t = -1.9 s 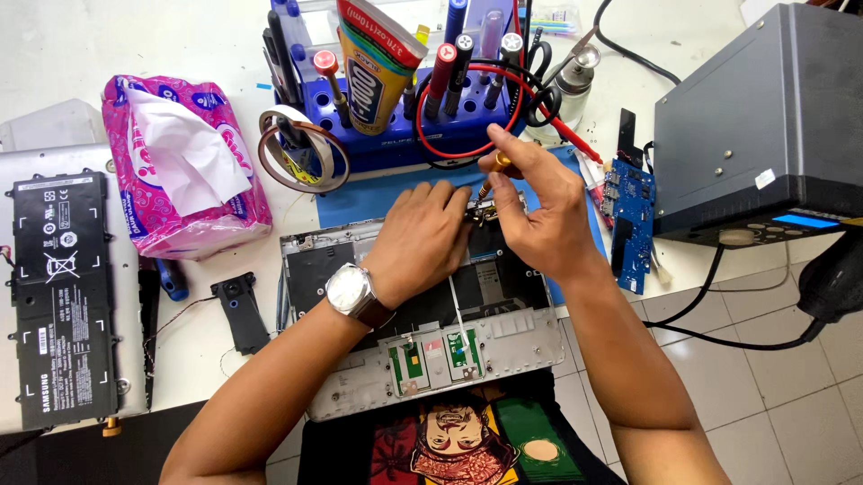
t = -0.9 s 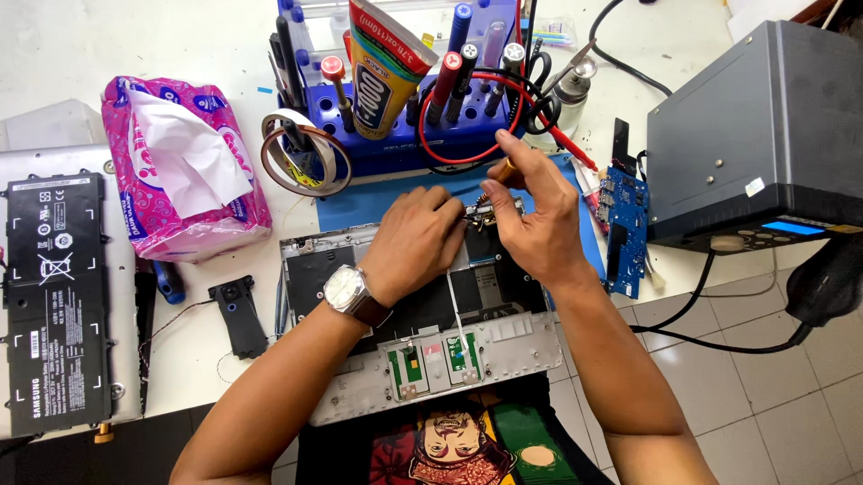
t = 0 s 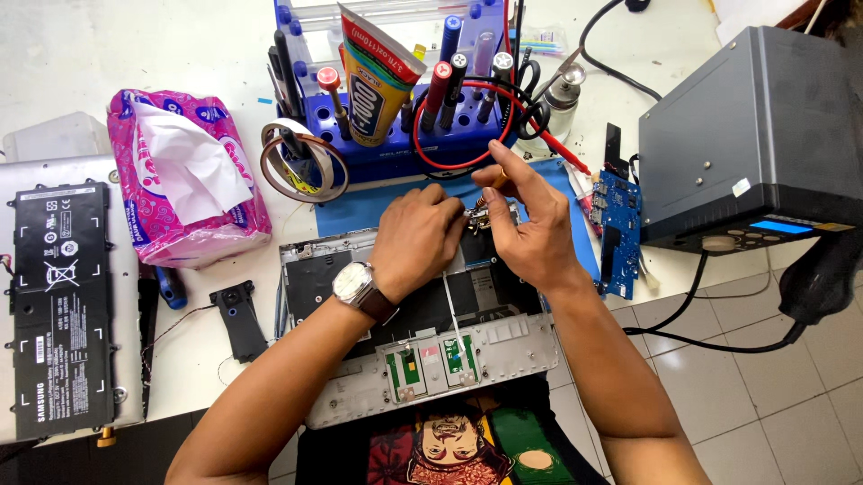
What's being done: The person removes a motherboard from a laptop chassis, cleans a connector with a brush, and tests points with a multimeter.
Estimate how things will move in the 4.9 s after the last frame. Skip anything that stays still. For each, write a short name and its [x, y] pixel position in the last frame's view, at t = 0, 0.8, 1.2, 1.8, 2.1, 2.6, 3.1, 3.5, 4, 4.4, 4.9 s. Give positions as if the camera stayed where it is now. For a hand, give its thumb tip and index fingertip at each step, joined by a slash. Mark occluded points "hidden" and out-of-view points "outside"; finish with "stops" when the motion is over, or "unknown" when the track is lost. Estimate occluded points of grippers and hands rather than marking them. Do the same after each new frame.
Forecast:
gold precision screwdriver: [491, 185] [496, 188] [504, 186] [552, 186] [635, 184] [660, 194] [648, 194] [627, 186] [568, 194] [597, 188] [625, 191]
left hand: [463, 219]/[456, 219] [462, 219]/[460, 215] [461, 217]/[460, 209] [483, 214]/[481, 214] [530, 203]/[520, 205] [529, 191]/[525, 196] [523, 190]/[524, 192] [533, 190]/[531, 190] [490, 214]/[490, 207] [517, 200]/[514, 200] [521, 190]/[520, 195]
right hand: [490, 189]/[493, 143] [490, 191]/[492, 143] [504, 185]/[507, 137] [555, 180]/[577, 129] [637, 178]/[680, 132] [657, 190]/[703, 149] [645, 190]/[687, 148] [625, 181]/[662, 144] [577, 180]/[609, 143] [603, 173]/[646, 137] [624, 182]/[661, 151]

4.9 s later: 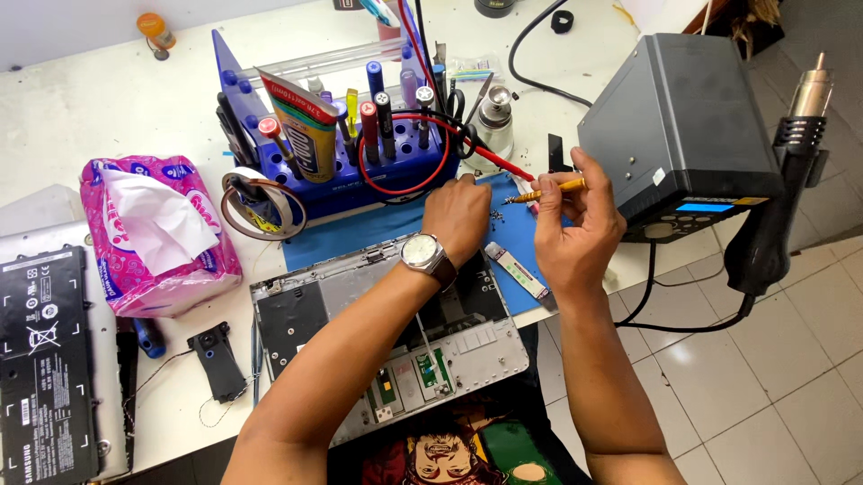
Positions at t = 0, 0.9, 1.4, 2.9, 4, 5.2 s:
gold precision screwdriver: [550, 190] [469, 239] [464, 243] [431, 258] [432, 261] [444, 260]
left hand: [476, 203]/[476, 207] [424, 252]/[416, 247] [422, 241]/[420, 244] [373, 269]/[378, 264] [375, 269]/[359, 227] [376, 269]/[378, 274]
right hand: [548, 182]/[574, 151] [470, 223]/[485, 188] [466, 228]/[476, 196] [401, 263]/[398, 262] [405, 260]/[402, 258] [407, 260]/[408, 258]

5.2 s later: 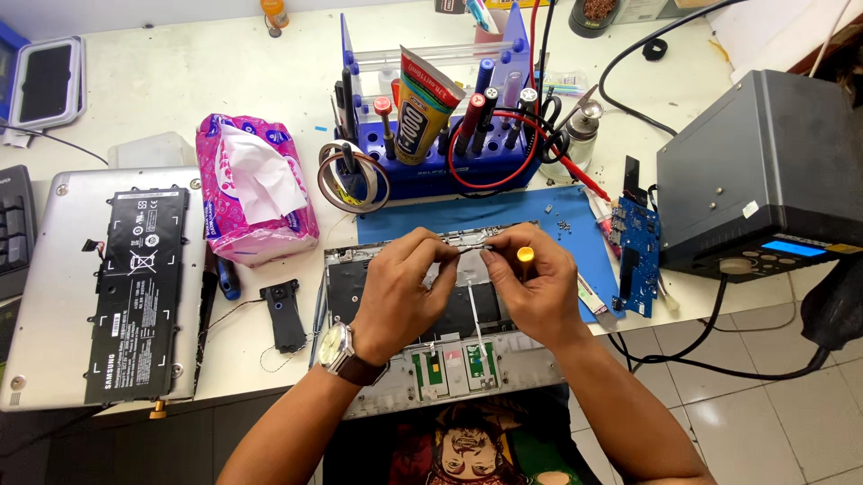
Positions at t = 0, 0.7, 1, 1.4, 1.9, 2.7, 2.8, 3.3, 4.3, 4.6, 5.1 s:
gold precision screwdriver: [525, 256] [506, 265] [482, 259] [476, 277] [464, 283] [482, 285] [486, 286] [498, 287] stops
small metal connector piece: [471, 248] [462, 248] [458, 255] [452, 266] [444, 279] [468, 256] [472, 252] [489, 235] [481, 219] [484, 223] [490, 233]
left hand: [455, 254]/[456, 259] [450, 247]/[454, 239] [448, 345]/[445, 330] [440, 355]/[430, 356] [437, 275]/[438, 273] [467, 273]/[458, 196] [460, 272]/[473, 199] [483, 236]/[501, 224] [471, 221]/[468, 230] [478, 228]/[479, 227] [486, 240]/[493, 232]
right hand: [487, 251]/[488, 249] [480, 259]/[478, 257] [478, 267]/[467, 253] [475, 283]/[460, 266] [465, 292]/[458, 282] [447, 285]/[460, 272] [450, 278]/[458, 270] [489, 235]/[488, 232] [491, 219]/[492, 219] [491, 225]/[492, 219] [538, 228]/[526, 239]

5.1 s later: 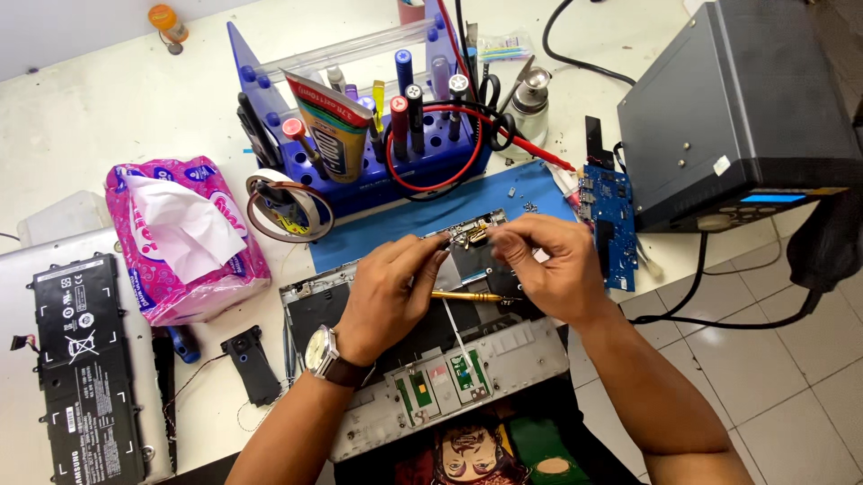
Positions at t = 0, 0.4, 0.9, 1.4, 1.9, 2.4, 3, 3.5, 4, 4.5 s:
wooden-handled brush: [647, 259] [647, 259] [647, 259] [647, 259] [641, 254] [677, 273] [802, 273] [482, 238] [480, 231] [469, 234]
small metal connector piece: [446, 244] [457, 254] [447, 282] hidden hidden hidden [566, 252] [439, 250] [432, 236] [438, 238]
left hand: [444, 253]/[450, 242] [456, 263]/[462, 251] [445, 289]/[435, 291] [537, 280]/[531, 276] [621, 279]/[622, 276] [614, 253]/[613, 254] [562, 255]/[559, 258] [437, 262]/[441, 255] [419, 230]/[430, 213] [423, 239]/[428, 223]
right hand: [497, 231]/[486, 245] [524, 237]/[519, 225] [473, 304]/[473, 286] [567, 280]/[564, 250] [645, 280]/[651, 253] [680, 287]/[681, 279] [862, 265]/[855, 243] [450, 259]/[442, 245] [445, 252]/[441, 231] [483, 243]/[441, 226]

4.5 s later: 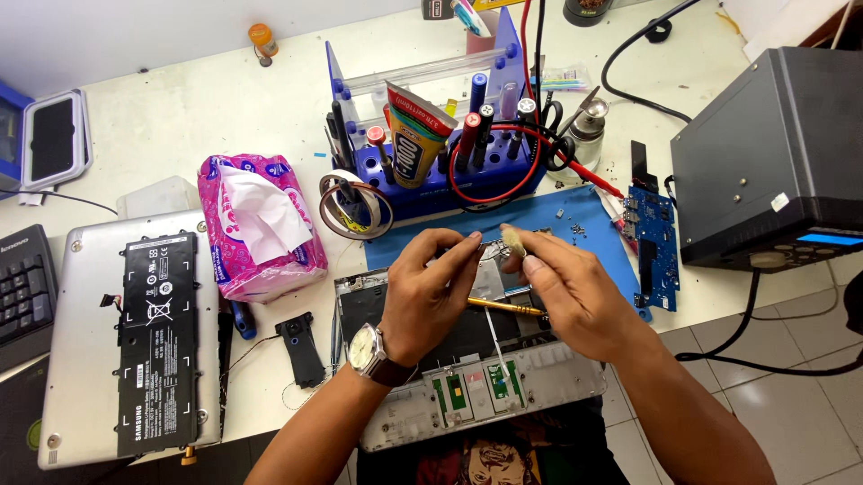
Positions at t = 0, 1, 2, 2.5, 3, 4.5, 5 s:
wooden-handled brush: [520, 248] [655, 292] [581, 258] [587, 275] [580, 262] [581, 305] [594, 281]
small metal connector piece: [491, 248] [471, 246] [493, 253] [477, 253] [485, 258] [489, 268] [487, 272]
left hand: [476, 248]/[483, 234] [468, 245]/[470, 237] [482, 262]/[487, 259] [467, 257]/[484, 254] [474, 261]/[487, 269] [481, 264]/[488, 277] [482, 265]/[488, 281]
right hand: [534, 257]/[494, 238] [658, 269]/[613, 212] [513, 231]/[515, 235] [512, 257]/[509, 252] [521, 254]/[515, 237] [516, 288]/[515, 280] [521, 282]/[517, 276]

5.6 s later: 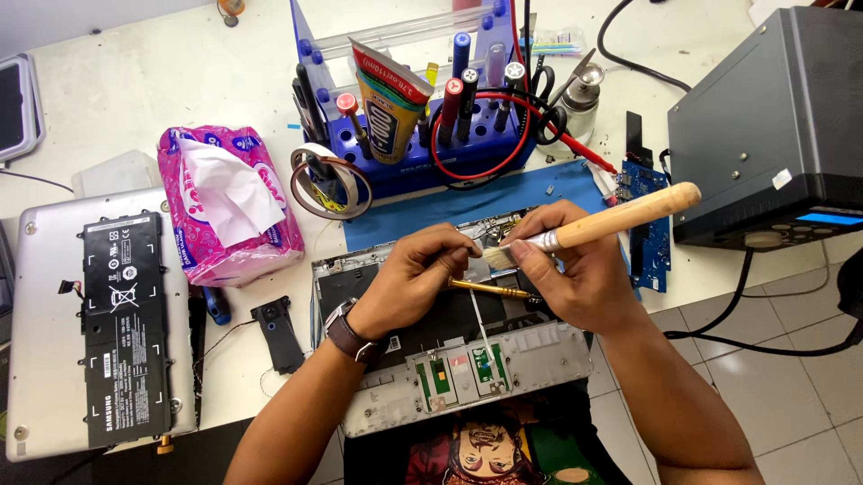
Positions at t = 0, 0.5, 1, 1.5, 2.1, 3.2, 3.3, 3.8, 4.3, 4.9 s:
wooden-handled brush: [591, 226] [578, 232] [568, 228] [599, 224] [571, 245] [600, 274] [604, 269] [567, 273] [588, 263] [601, 235]
small metal connector piece: [476, 252] [474, 261] [474, 256] [457, 243] [466, 236] [477, 241] [479, 245] [477, 249] [481, 244] [479, 254]
left hand: [468, 248]/[478, 256] [467, 249]/[471, 271] [476, 245]/[479, 269] [449, 235]/[466, 239] [453, 241]/[456, 237] [466, 252]/[477, 247] [467, 250]/[478, 247] stops
right hand: [518, 244]/[526, 238] [506, 259]/[513, 250] [503, 253]/[501, 246] [523, 242]/[528, 229] [503, 237]/[499, 215] [509, 265]/[516, 244] [514, 264]/[520, 249] [492, 262]/[501, 248] [509, 252]/[512, 240] [518, 235]/[519, 225]

